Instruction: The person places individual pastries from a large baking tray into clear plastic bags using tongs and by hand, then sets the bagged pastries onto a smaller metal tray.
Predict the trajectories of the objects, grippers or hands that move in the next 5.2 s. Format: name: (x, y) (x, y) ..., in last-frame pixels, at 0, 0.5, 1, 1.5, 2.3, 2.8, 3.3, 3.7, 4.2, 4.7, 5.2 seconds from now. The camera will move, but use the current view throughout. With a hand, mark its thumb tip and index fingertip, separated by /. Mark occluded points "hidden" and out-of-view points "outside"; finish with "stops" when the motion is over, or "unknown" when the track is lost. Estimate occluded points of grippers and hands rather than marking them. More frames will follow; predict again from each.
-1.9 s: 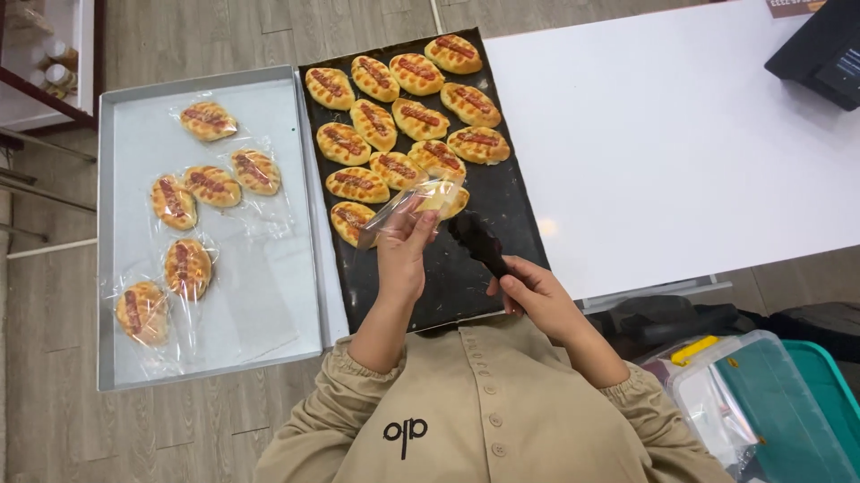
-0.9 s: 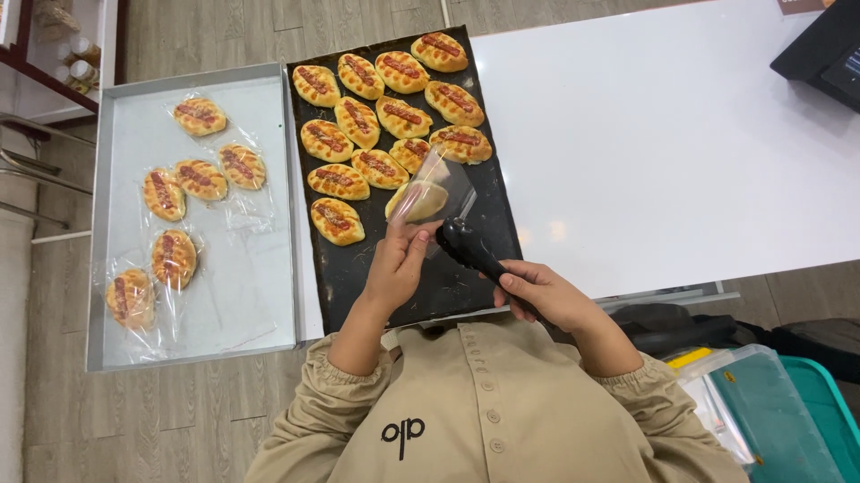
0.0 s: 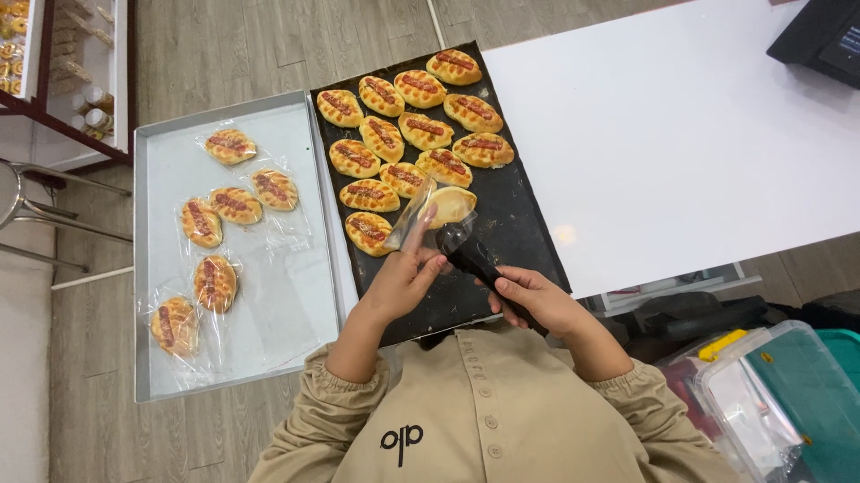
black tongs: (484, 271) (486, 261) (487, 241) (443, 257) (487, 202) (474, 226) (472, 260) (476, 264) (459, 265) (451, 269) (445, 272)
oval sausage pastry: (447, 207) (447, 207) (447, 207) (447, 207) (442, 205) (425, 217) (418, 219) (424, 219) (406, 217) (397, 221) (392, 223)
clear plastic bag: (427, 219) (453, 240) (470, 198) (408, 230) (296, 264) (300, 263) (322, 231) (331, 206) (342, 214) (349, 217) (385, 223)
left hand: (441, 260)/(432, 208) (466, 287)/(456, 238) (463, 264)/(451, 231) (378, 211)/(386, 210) (254, 255)/(275, 247) (257, 255)/(279, 244) (275, 229)/(294, 211) (296, 208)/(298, 189) (305, 208)/(300, 187) (325, 212)/(304, 189) (334, 206)/(345, 178)
right hand: (499, 278)/(477, 276) (492, 260)/(467, 260) (491, 253)/(479, 245) (449, 281)/(455, 245) (505, 218)/(492, 188) (482, 245)/(481, 214) (480, 271)/(463, 260) (482, 277)/(466, 266) (464, 276)/(448, 265) (456, 279)/(440, 271) (451, 281)/(437, 270)

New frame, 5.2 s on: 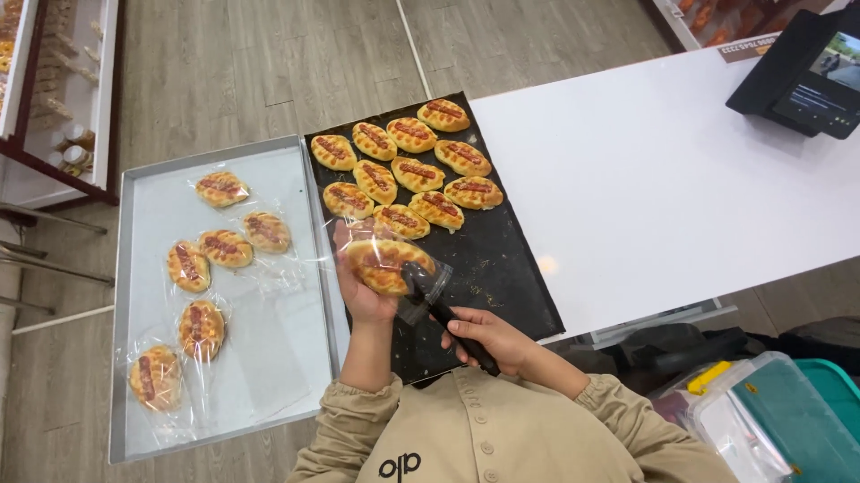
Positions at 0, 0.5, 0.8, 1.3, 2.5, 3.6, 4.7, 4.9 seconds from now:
black tongs: (443, 314) (447, 313) (441, 312) (438, 320) (440, 320) (455, 303) (468, 299) (470, 300)
oval sausage pastry: (390, 266) (372, 269) (372, 270) (363, 261) (281, 308) (269, 173) stops
clear plastic bag: (383, 266) (375, 271) (376, 273) (383, 272) (296, 319) (274, 181) stops
clear plastic bag: hidden hidden hidden hidden hidden (274, 377) (346, 255) (360, 254)
left hand: (334, 251)/(343, 223) (322, 251)/(346, 230) (333, 261)/(335, 236) (369, 268)/(361, 251) (263, 302)/(278, 299) (253, 378)/(250, 382) (361, 256)/(358, 252) (373, 251)/(366, 239)
right hand: (450, 324)/(435, 311) (456, 327)/(448, 309) (454, 329)/(440, 312) (439, 327)/(426, 313) (444, 327)/(440, 321) (456, 310)/(454, 302) (475, 312)/(459, 301) (479, 314)/(462, 301)

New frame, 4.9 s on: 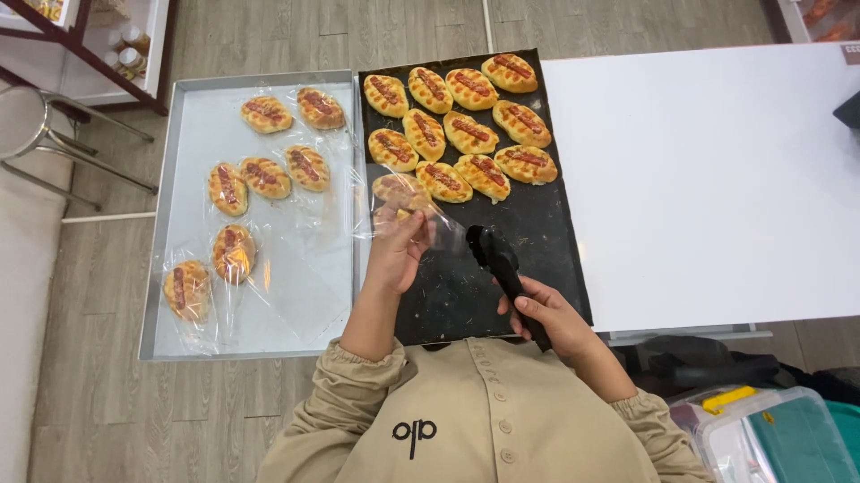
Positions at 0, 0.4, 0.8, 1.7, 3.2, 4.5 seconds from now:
black tongs: (508, 280) (514, 287) (511, 278) (491, 267) (503, 211) (521, 286)
oval sausage pastry: (482, 176) (482, 176) (482, 176) (482, 176) (479, 178) (482, 221)
clear plastic bag: (403, 212) (419, 202) (433, 198) (451, 216) (298, 262) (446, 190)
left hand: (418, 212)/(412, 197) (430, 210)/(427, 203) (455, 223)/(453, 209) (491, 282)/(484, 262) (266, 256)/(265, 239) (398, 205)/(438, 171)
right hand: (515, 297)/(499, 279) (521, 302)/(503, 283) (518, 293)/(507, 269) (500, 287)/(490, 269) (502, 205)/(499, 217) (528, 293)/(507, 275)

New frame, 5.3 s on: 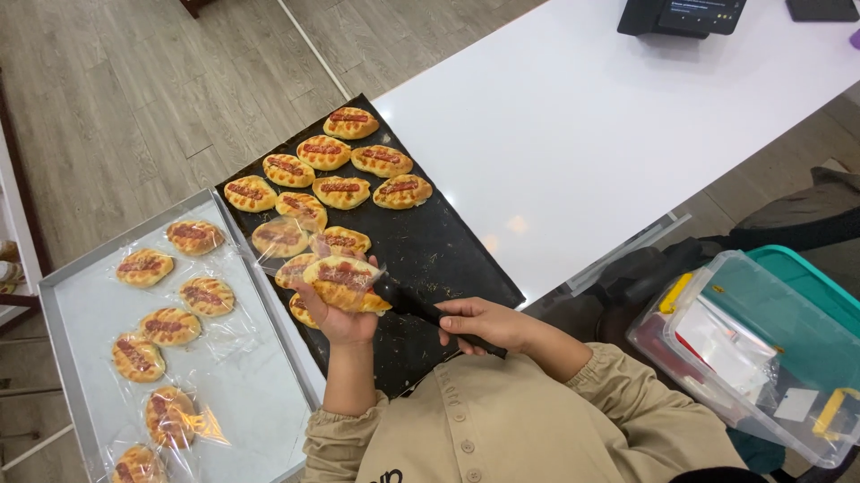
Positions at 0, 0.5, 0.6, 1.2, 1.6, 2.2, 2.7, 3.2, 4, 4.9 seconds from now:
black tongs: (426, 313) (433, 313) (434, 298) (434, 284) (429, 290) (419, 313) (410, 319) (405, 315) (413, 297) (441, 285)
oval sausage pastry: (345, 283) (349, 276) (353, 254) (371, 235) (364, 235) (317, 276) (281, 313) (206, 357) (222, 360) (222, 360)
clear plastic bag: (327, 264) (349, 271) (361, 255) (376, 237) (383, 248) (344, 281) (305, 309) (225, 351) (238, 355) (238, 355)
clear plastic bag: hidden hidden hidden hidden hidden hidden hidden hidden (255, 454) (231, 359)
left hand: (293, 284)/(322, 243) (369, 286)/(385, 250) (394, 284)/(404, 266) (425, 266)/(422, 261) (334, 276)/(337, 261) (297, 283)/(325, 251) (283, 300)/(289, 287) (219, 338)/(228, 328) (234, 455)/(230, 460) (251, 355)/(242, 349)
right hand: (440, 321)/(423, 311) (436, 314)/(418, 307) (439, 305)/(426, 293) (430, 296)/(432, 274) (430, 295)/(421, 278) (421, 321)/(413, 306) (414, 325)/(407, 310) (406, 321)/(404, 309) (411, 312)/(417, 291) (443, 295)/(443, 285)

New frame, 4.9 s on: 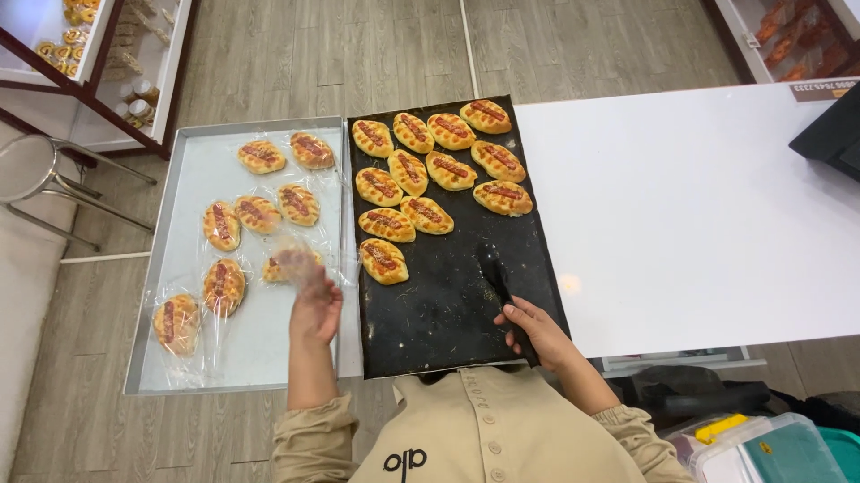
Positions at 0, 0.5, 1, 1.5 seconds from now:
black tongs: (505, 297) (504, 301) (484, 314) (476, 304)
clear plastic bag: (302, 266) (376, 229) (390, 228) (412, 220)
left hand: (319, 270)/(314, 262) (400, 231)/(395, 224) (409, 238)/(399, 224) (431, 247)/(426, 234)
right hand: (505, 307)/(505, 298) (505, 311)/(501, 296) (488, 327)/(481, 305) (479, 313)/(472, 297)

